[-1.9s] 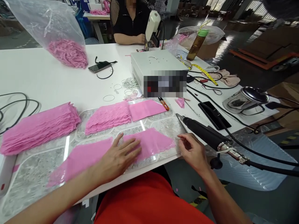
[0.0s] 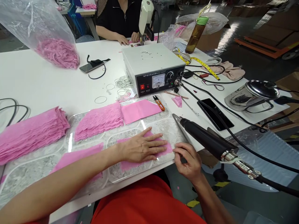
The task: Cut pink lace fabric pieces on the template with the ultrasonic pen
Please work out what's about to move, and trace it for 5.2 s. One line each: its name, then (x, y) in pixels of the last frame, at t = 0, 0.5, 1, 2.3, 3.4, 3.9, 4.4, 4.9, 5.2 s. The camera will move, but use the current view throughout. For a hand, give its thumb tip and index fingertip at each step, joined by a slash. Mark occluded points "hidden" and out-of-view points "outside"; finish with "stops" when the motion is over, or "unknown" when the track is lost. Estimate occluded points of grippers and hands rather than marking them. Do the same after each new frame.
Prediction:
black ultrasonic pen with metal tip: (210, 141) (207, 140) (225, 131) (261, 161) hidden hidden (197, 158) (170, 177) (166, 180)
left hand: (157, 159)/(166, 150) (157, 159)/(167, 150) (158, 159)/(167, 151) (160, 159)/(167, 151) (126, 156)/(138, 154) (125, 170)/(133, 159) (125, 166)/(131, 157) (128, 165)/(133, 156) (129, 166)/(133, 156)
right hand: (178, 152)/(173, 150) (181, 144)/(191, 132) (212, 125)/(217, 114) (245, 158)/(224, 143) unknown

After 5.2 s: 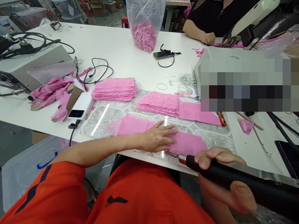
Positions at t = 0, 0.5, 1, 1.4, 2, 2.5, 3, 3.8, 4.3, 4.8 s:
black ultrasonic pen with metal tip: (249, 185) (245, 185) (243, 188) (235, 181) (203, 163) (201, 159) (195, 159) (185, 147) hidden hidden
left hand: (170, 149)/(174, 144) (170, 149)/(174, 144) (171, 149)/(174, 143) (142, 138)/(149, 135) (137, 146)/(146, 137) (136, 146)/(146, 136) (136, 146)/(146, 137) (114, 130)/(124, 128) (111, 127)/(119, 129) (111, 128)/(112, 132)
right hand: (236, 183)/(220, 161) (228, 179)/(216, 160) (225, 182)/(215, 167) (227, 177)/(213, 157) (198, 164)/(185, 145) (195, 159)/(183, 143) (188, 156)/(178, 142) (189, 151)/(179, 137) unknown

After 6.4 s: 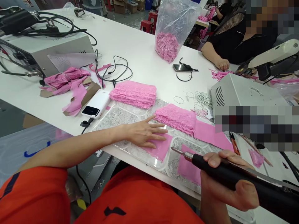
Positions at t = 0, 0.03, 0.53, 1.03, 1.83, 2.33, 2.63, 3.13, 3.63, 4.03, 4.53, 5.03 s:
black ultrasonic pen with metal tip: (248, 182) (247, 182) (227, 183) (206, 164) (152, 134) (149, 134) (156, 131) (154, 128) (188, 121) (189, 122) (186, 122) (204, 123)
left hand: (154, 148)/(166, 141) (153, 147)/(164, 139) (132, 140)/(141, 131) (112, 128)/(128, 130) (112, 130)/(128, 134) (113, 130)/(128, 134) (110, 130)/(124, 133) (112, 129)/(124, 133) (115, 130)/(127, 132) (136, 139)/(142, 133) (135, 139)/(142, 134) (135, 137)/(142, 132)
right hand: (242, 183)/(228, 159) (242, 183)/(227, 159) (227, 187)/(212, 164) (216, 165)/(204, 150) (138, 129)/(140, 125) (135, 130)/(137, 127) (142, 126)/(144, 122) (140, 123)/(141, 119) (169, 114)/(171, 111) (172, 115)/(173, 112) (170, 115)/(172, 112) (184, 112)/(186, 110)

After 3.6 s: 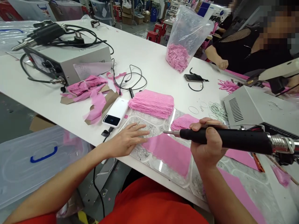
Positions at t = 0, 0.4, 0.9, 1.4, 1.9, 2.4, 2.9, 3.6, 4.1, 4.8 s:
black ultrasonic pen with metal tip: (232, 139) (230, 139) (225, 139) (250, 142) outside outside outside outside outside outside
left hand: (137, 140)/(148, 142) (158, 150)/(163, 144) (156, 150)/(162, 144) (157, 148)/(163, 143) (183, 177)/(189, 171) (182, 179)/(188, 171) (178, 179)/(185, 173) (180, 185)/(190, 177) (181, 187)/(188, 178) (181, 188)/(188, 179)
right hand: (206, 129)/(206, 126) (207, 130)/(207, 127) (204, 129)/(205, 126) (223, 128)/(223, 126) (264, 160)/(263, 156) (262, 160)/(261, 155) (260, 157)/(259, 157) (272, 175)/(267, 167) (264, 171)/(261, 165) (271, 186)/(262, 175)

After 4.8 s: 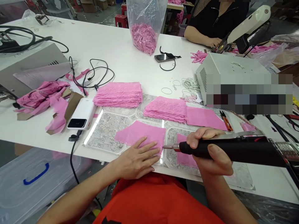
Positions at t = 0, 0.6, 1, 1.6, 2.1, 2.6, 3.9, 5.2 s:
black ultrasonic pen with metal tip: (238, 151) (227, 137) (211, 129) (197, 123) (187, 121) (176, 117) (161, 116) (138, 123)
left hand: (155, 168)/(161, 159) (138, 145)/(144, 137) (131, 141)/(136, 133) (128, 142)/(133, 135) (125, 146)/(130, 139) (118, 148)/(124, 141) (117, 150)/(122, 142) (114, 151)/(118, 145)
right hand: (209, 146)/(204, 138) (201, 129)/(201, 124) (188, 122)/(188, 119) (175, 117)/(177, 115) (168, 115)/(170, 115) (158, 113)/(161, 111) (145, 113)/(147, 112) (123, 122)/(126, 118)

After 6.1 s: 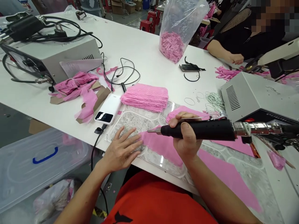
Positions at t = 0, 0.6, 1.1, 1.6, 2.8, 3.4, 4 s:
black ultrasonic pen with metal tip: (205, 130) (196, 129) outside outside outside outside outside
left hand: (138, 149)/(144, 142) (138, 150)/(143, 143) (138, 147)/(149, 143) (200, 184)/(207, 179) (203, 173)/(214, 170) (203, 163)/(213, 158) (204, 163)/(215, 158)
right hand: (182, 123)/(183, 119) (174, 123)/(176, 122) outside/(293, 139) (292, 163)/(287, 157) outside outside outside

